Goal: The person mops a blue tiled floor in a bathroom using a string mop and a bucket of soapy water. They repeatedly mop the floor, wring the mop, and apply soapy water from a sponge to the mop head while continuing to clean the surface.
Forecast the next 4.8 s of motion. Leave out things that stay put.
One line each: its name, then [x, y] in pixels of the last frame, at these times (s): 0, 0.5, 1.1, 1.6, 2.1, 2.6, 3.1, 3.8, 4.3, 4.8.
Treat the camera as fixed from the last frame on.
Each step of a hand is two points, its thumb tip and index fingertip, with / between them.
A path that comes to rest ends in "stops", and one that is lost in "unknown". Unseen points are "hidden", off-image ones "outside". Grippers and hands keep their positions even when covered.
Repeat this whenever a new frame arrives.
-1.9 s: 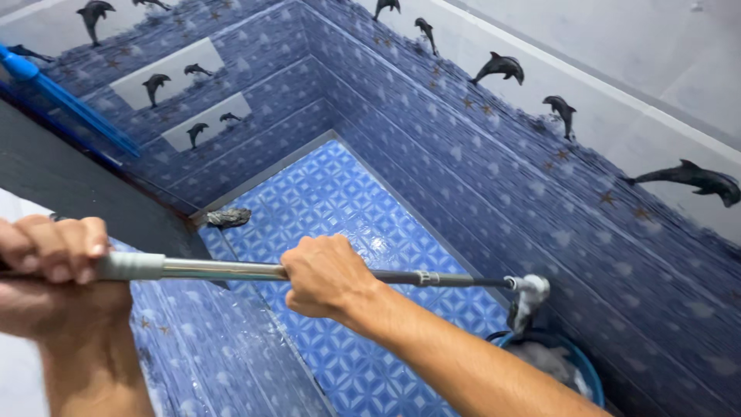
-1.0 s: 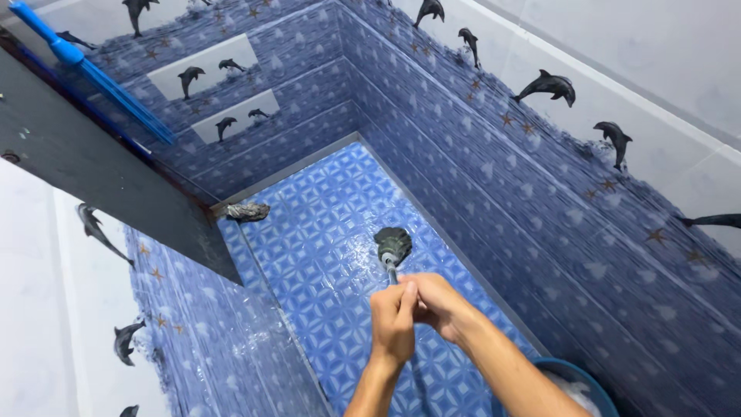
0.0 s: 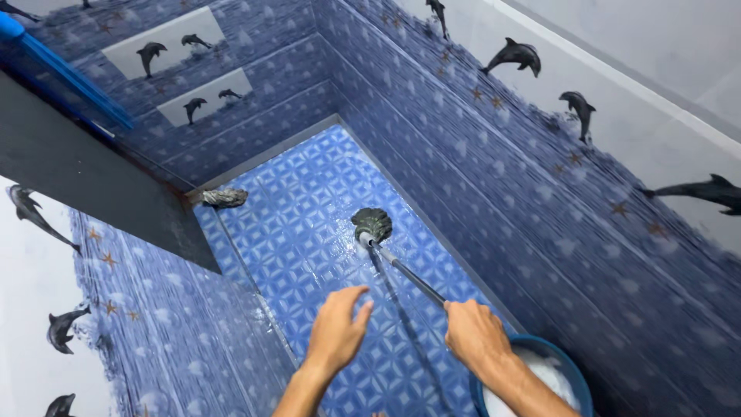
string mop with metal handle: [408, 273] [371, 227] [366, 164] [417, 221] [384, 148] [373, 123] [396, 156] [369, 149] [356, 108] [346, 98]
left hand: [370, 304]/[364, 289] [297, 292]/[288, 276] [277, 255]/[273, 245] [291, 243]/[289, 234] [288, 196]/[282, 191] [291, 197]/[288, 199] [259, 190]/[251, 183] [242, 191]/[233, 182] [240, 169]/[231, 162] [239, 152]/[231, 147]
right hand: [459, 322]/[452, 312] [409, 277]/[414, 271] [421, 193]/[419, 189] [486, 259]/[480, 244] [425, 183]/[425, 171] [417, 142]/[411, 134] [462, 173]/[458, 165] [414, 164]/[415, 162] [395, 118]/[393, 114] [382, 108]/[381, 105]

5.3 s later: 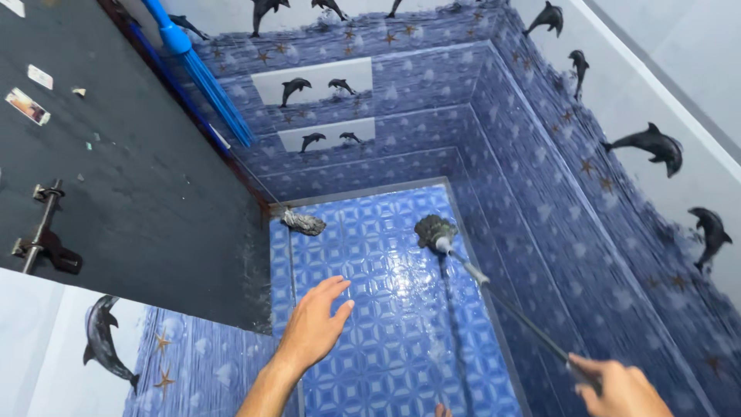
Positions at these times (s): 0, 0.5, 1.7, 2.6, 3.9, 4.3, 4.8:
string mop with metal handle: [501, 299] [479, 306] [457, 238] [474, 388] [369, 394] [365, 405] [406, 325]
left hand: [348, 302]/[343, 281] [345, 313]/[341, 292] [348, 318]/[342, 301] [359, 396]/[360, 379] outside outside [401, 401]/[396, 390]
right hand: [582, 388]/[573, 357] [544, 359]/[541, 338] [503, 271]/[492, 254] outside [397, 404]/[397, 405] [430, 415]/[430, 407] [470, 392]/[467, 379]

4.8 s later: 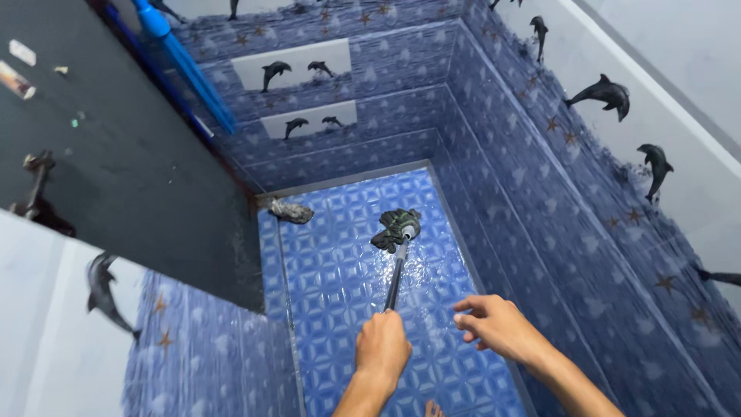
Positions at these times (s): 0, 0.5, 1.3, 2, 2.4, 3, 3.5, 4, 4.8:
string mop with metal handle: [397, 271] [391, 217] [361, 342] [382, 293] [374, 215] [363, 232] [396, 319] [359, 266] [330, 283]
left hand: [396, 337]/[391, 330] [381, 260]/[380, 265] [350, 394]/[360, 401] [309, 340]/[302, 311] [290, 293]/[287, 268] [284, 310]/[284, 288] [302, 353]/[301, 334] [314, 338]/[313, 317] [344, 364]/[312, 305]
right hand: [457, 318]/[455, 312] [472, 272]/[469, 269] [376, 384]/[377, 367] [437, 351]/[435, 342] [415, 243]/[421, 237] [416, 274]/[406, 261] [495, 386]/[477, 353] [403, 309]/[409, 303] [333, 307]/[348, 307]

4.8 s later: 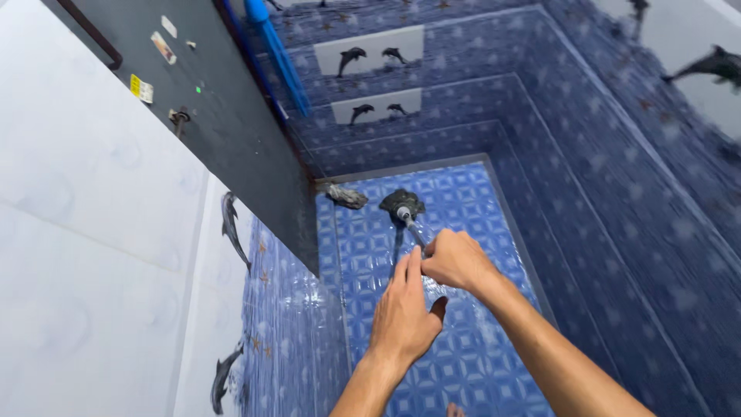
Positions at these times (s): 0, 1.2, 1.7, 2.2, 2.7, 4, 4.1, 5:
string mop with metal handle: [418, 235] outside outside outside outside outside outside outside
left hand: [441, 301]/[411, 246] outside outside outside outside outside outside outside
right hand: [422, 256]/[433, 260] outside outside outside outside outside outside outside

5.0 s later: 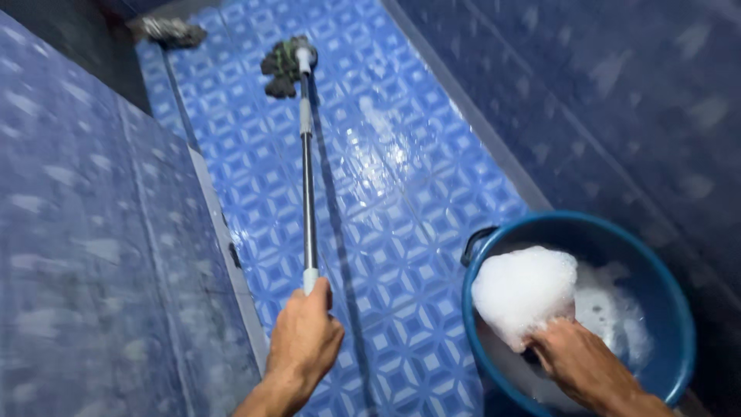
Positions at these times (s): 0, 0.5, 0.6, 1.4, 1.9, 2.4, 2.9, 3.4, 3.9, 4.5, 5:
string mop with metal handle: [308, 174] [186, 17] outside outside outside hidden outside outside outside outside outside
left hand: [324, 316]/[325, 301] [158, 190]/[159, 163] [108, 161]/[109, 131] [153, 79]/[162, 63] outside unknown
right hand: [537, 345]/[526, 338] [651, 200]/[631, 189] [656, 110]/[644, 104] outside outside outside outside outside outside unknown

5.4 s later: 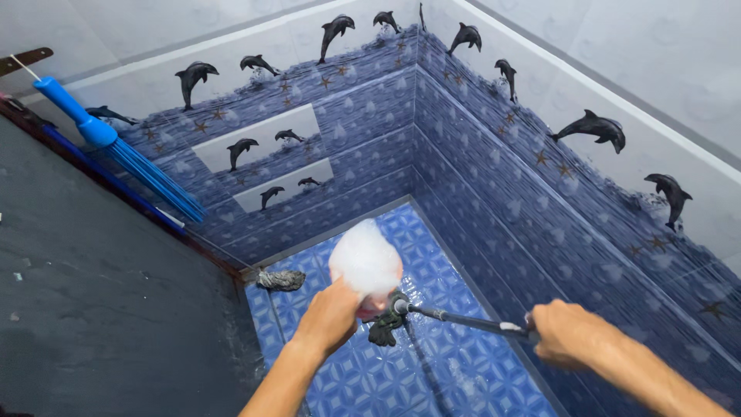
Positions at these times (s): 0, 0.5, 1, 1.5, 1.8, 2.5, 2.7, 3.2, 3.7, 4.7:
string mop with metal handle: [456, 319] [460, 329] [503, 345] [473, 302] [461, 282] [437, 272] [416, 265] [455, 320] [500, 396] [430, 356]
foam-covered red plastic mug: [366, 268] [368, 297] [378, 312] [377, 252] [366, 224] [321, 217] [315, 215] [318, 252] [348, 340] [283, 289]
left hand: [355, 306]/[375, 289] [367, 342]/[377, 326] [364, 349]/[382, 332] [366, 278]/[379, 267] [366, 243]/[364, 243] [323, 237]/[316, 241] [320, 233]/[314, 237] [327, 272]/[319, 278] [341, 377]/[349, 360] [292, 300]/[286, 314]
right hand: [547, 337]/[538, 335] [526, 390]/[522, 376] [596, 388]/[579, 369] [547, 348]/[538, 330] [533, 326]/[529, 313] [503, 320]/[502, 302] [467, 309]/[465, 293] [548, 377]/[541, 363] outside [498, 400]/[488, 386]

